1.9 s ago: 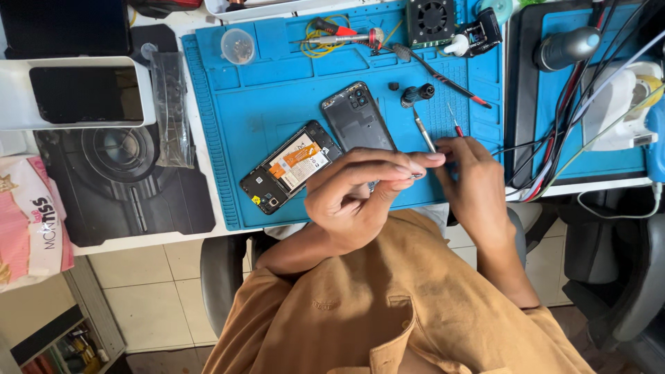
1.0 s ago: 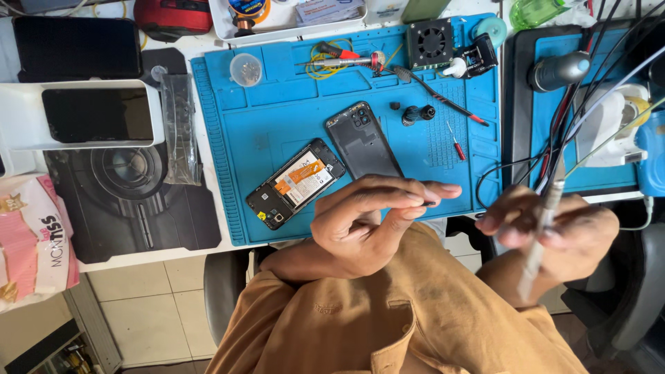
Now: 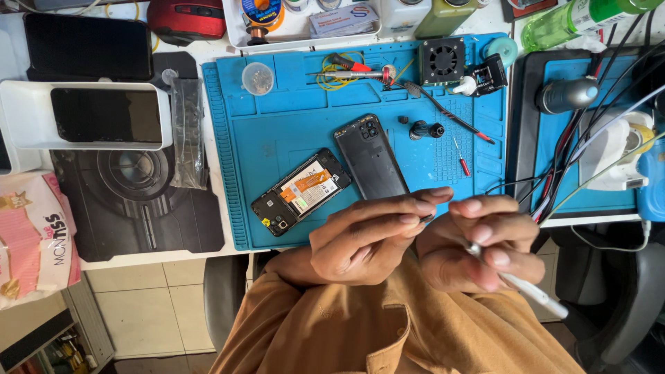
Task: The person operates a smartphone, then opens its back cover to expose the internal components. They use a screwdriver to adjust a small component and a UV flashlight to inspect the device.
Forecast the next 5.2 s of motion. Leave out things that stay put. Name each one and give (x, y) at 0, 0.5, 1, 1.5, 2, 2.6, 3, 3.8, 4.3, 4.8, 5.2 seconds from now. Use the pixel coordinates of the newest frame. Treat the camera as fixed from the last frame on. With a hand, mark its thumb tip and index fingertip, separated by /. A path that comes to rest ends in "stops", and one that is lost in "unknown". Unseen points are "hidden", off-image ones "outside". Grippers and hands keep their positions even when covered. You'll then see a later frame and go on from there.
silver-handled precision knife: (507, 275) (495, 274) (487, 271) (478, 270) (466, 264) (463, 266) (454, 264) (464, 250) (497, 239) (493, 235) (491, 233)
small black phone component: (427, 218) (427, 212) (426, 210) (424, 209) (421, 207) (418, 207) (416, 205) (413, 202) (419, 208) stops
left hand: (420, 223)/(414, 213) (422, 233)/(417, 210) (418, 228)/(415, 209) (423, 229)/(414, 212) (423, 224)/(413, 210) (418, 222)/(407, 207) (419, 220)/(408, 206) (417, 212)/(403, 202) (418, 218)/(403, 208) (417, 216)/(405, 203) (419, 215)/(405, 203)
right hand: (488, 275)/(500, 248) (467, 254)/(484, 242) (452, 245)/(471, 235) (449, 240)/(467, 234) (430, 230)/(460, 233) (419, 226)/(453, 237) (421, 224)/(446, 235) (424, 234)/(455, 232) (470, 231)/(478, 217) (467, 229)/(473, 213) (465, 229)/(472, 213)

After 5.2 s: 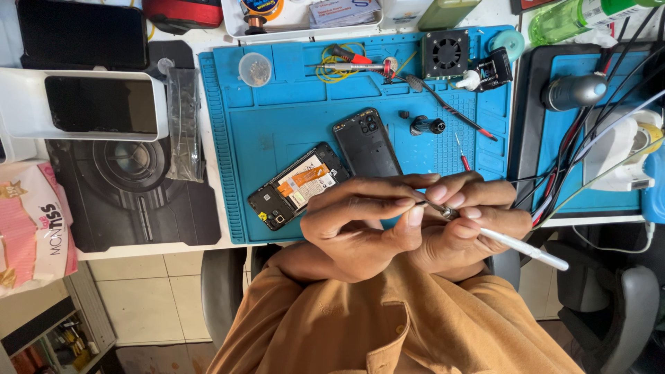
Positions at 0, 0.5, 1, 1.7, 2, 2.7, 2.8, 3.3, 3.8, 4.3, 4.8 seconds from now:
silver-handled precision knife: (495, 235) (490, 225) (484, 226) (491, 227) (491, 224) (492, 228) (492, 228) (490, 216) (493, 203) (489, 234) (465, 251)
small black phone component: (420, 204) (418, 192) (416, 191) (415, 195) (414, 193) (414, 198) (414, 198) (414, 194) (411, 188) (415, 195) (412, 191)
left hand: (421, 215)/(407, 202) (421, 195)/(409, 189) (417, 196)/(403, 197) (418, 199)/(400, 199) (415, 197)/(402, 197) (414, 206)/(401, 200) (414, 205)/(401, 201) (417, 203)/(397, 200) (411, 197)/(396, 191) (415, 204)/(401, 196) (415, 203)/(398, 195)
right hand: (468, 230)/(475, 214) (464, 214)/(471, 206) (461, 212)/(470, 207) (457, 215)/(472, 203) (459, 214)/(472, 203) (460, 221)/(473, 207) (462, 219)/(473, 205) (462, 213)/(472, 199) (470, 207)/(473, 190) (451, 233)/(469, 210) (397, 215)/(449, 221)

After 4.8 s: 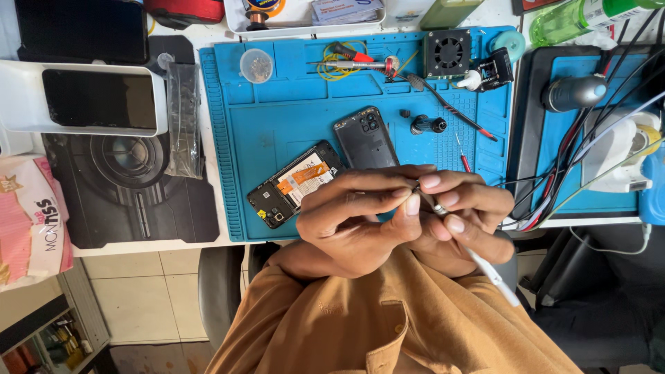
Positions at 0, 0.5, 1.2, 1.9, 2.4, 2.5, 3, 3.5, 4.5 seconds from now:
silver-handled precision knife: (468, 249) (484, 237) (479, 245) (457, 246) (477, 241) (478, 241) (478, 244) (502, 231) (492, 239)
small black phone component: (416, 188) (419, 189) (418, 194) (414, 197) (416, 193) (417, 193) (416, 195) (429, 190) (436, 197)
left hand: (419, 201)/(402, 192) (421, 197)/(404, 189) (421, 207)/(402, 200) (427, 219)/(400, 203) (421, 202)/(404, 190) (420, 201)/(405, 192) (420, 209)/(406, 193) (419, 190)/(411, 181) (432, 204)/(424, 193)
right hand: (400, 213)/(452, 219) (447, 226)/(471, 210) (440, 233)/(467, 216) (420, 224)/(447, 228) (445, 237)/(466, 218) (444, 237)/(466, 217) (441, 235)/(466, 220) (475, 233)/(488, 211) (460, 227)/(485, 217)

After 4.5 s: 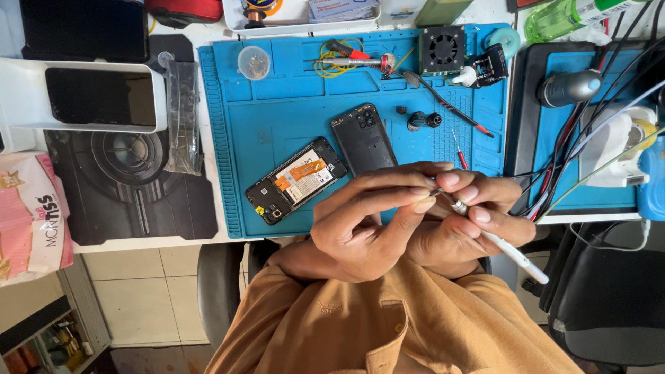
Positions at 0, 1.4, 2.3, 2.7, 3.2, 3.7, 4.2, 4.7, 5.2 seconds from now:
silver-handled precision knife: (490, 235) (489, 240) (465, 248) (489, 240) (470, 250) (560, 177) (439, 164) (443, 146) (463, 128)
small black phone component: (433, 192) (434, 192) (430, 191) (431, 190) (432, 189) (400, 170) (376, 181) (393, 159) (412, 148)
opened smartphone with exposed battery: (296, 181) (296, 181) (296, 181) (296, 181) (296, 181) (296, 181) (296, 181) (322, 164) (307, 166)
left hand: (429, 199)/(421, 188) (431, 203)/(422, 193) (427, 201)/(418, 193) (426, 199)/(419, 188) (428, 201)/(418, 191) (394, 172)/(387, 166) (373, 188)/(359, 174) (306, 205)/(283, 160) (288, 197)/(273, 175)
right hand: (458, 223)/(483, 212) (457, 222)/(484, 214) (432, 220)/(459, 224) (457, 227)/(482, 214) (438, 220)/(467, 219) (511, 165)/(490, 158) (382, 179)/(388, 172) (391, 160)/(395, 158) (416, 151)/(418, 147)

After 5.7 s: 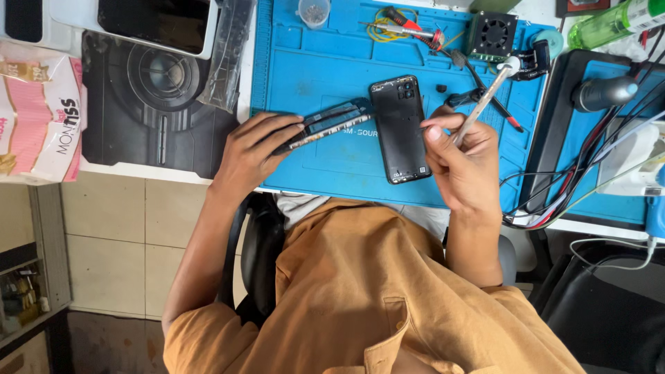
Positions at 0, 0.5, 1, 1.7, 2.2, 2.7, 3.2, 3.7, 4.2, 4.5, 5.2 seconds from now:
silver-handled precision knife: (478, 110) (431, 70) (479, 64) (466, 105) (473, 114) (467, 105) (464, 100) (504, 106) (485, 91) (484, 79) (487, 77)
small black phone component: (425, 127) (389, 121) (458, 114) hidden hidden hidden (430, 148) (448, 140) (463, 133) (463, 130) (450, 110)
opened smartphone with exposed battery: (320, 127) (317, 116) (336, 124) (320, 120) (322, 126) (324, 130) (319, 118) stops
left hand: (295, 147)/(300, 124) (302, 114)/(295, 107) (326, 124)/(319, 112) (307, 100)/(305, 91) (313, 105)/(295, 75) (316, 112)/(294, 74) (414, 155)/(428, 137) (445, 136)/(450, 127) (453, 135)/(458, 119) (455, 133)/(461, 116) (445, 112)/(450, 98)
right hand: (431, 133)/(427, 129) (395, 127)/(395, 117) (460, 119)/(472, 110) (454, 137)/(459, 142) (453, 146)/(460, 141) (439, 144)/(440, 143) (433, 152)/(428, 154) (473, 142)/(476, 136) (457, 133)/(469, 123) stops

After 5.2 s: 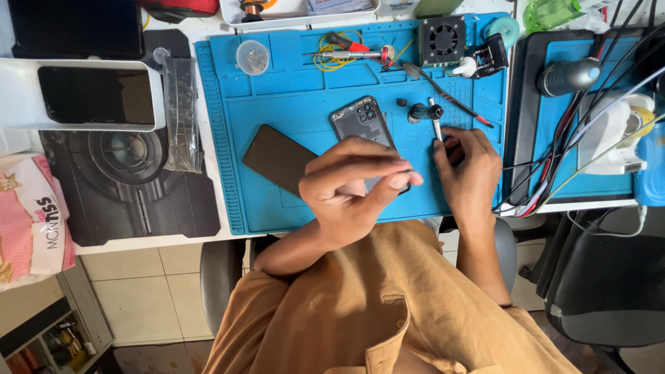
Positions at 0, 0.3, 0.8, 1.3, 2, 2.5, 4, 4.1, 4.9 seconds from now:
small black phone component: (406, 171) (400, 147) (418, 173) (418, 193) (423, 186) (420, 190) (406, 125) stops
small red-handled screwdriver: hidden (466, 142) (471, 144) (502, 131) (494, 129) (485, 196) (485, 104) (482, 103) (488, 101)
left hand: (403, 172)/(403, 162) (396, 154)/(398, 144) (410, 176)/(410, 165) (413, 192)/(411, 179) (420, 188)/(418, 175) (416, 193)/(413, 182) (400, 133)/(404, 123) stops
right hand: (437, 143)/(444, 129) (467, 132)/(477, 123) (470, 143)/(476, 138) (495, 127)/(498, 120) (512, 149)/(518, 135) (445, 176)/(447, 183) (472, 102)/(492, 99) stops

